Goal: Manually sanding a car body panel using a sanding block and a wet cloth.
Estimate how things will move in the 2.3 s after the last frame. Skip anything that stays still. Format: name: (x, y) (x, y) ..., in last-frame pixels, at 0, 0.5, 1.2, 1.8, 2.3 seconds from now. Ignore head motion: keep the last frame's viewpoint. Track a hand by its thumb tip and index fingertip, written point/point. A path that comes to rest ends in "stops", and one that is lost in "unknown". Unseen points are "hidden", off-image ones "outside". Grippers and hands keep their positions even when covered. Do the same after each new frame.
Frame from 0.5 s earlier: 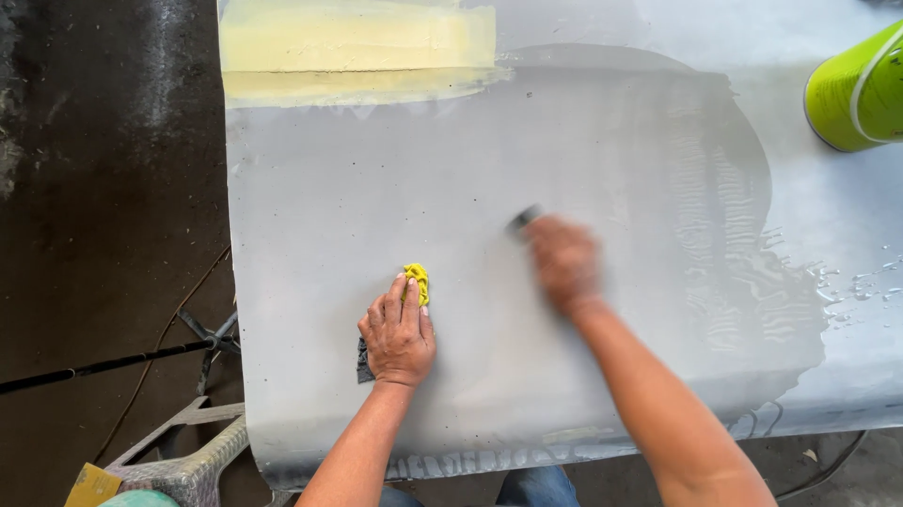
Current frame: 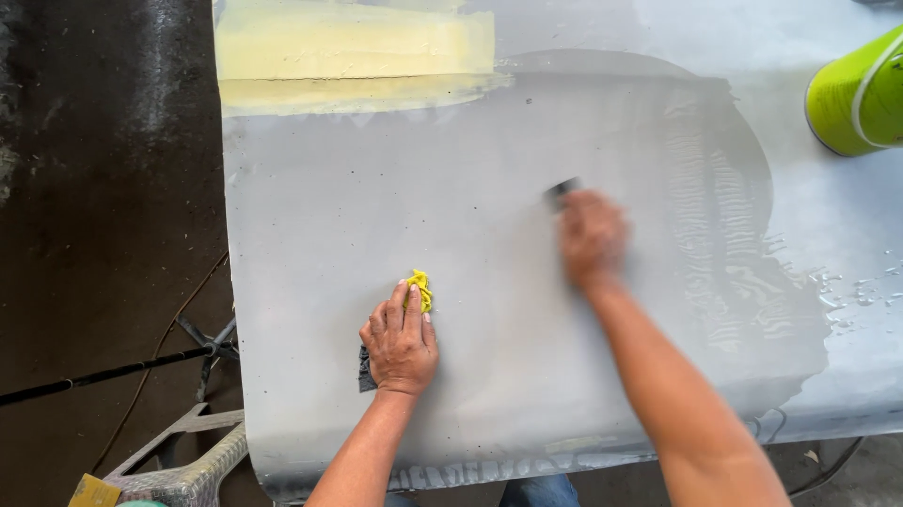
black sanding block: (566, 194) (559, 169) (490, 119) (446, 137) (431, 166)
yellow and dark gray cloth: (418, 293) (424, 288) (453, 213) stops
left hand: (422, 319)/(411, 290) (426, 318)/(417, 286) (454, 241)/(447, 209) stops
right hand: (567, 213)/(567, 202) (561, 190)/(560, 176) (502, 137)/(495, 125) (466, 146)/(454, 133) (458, 172)/(440, 157)

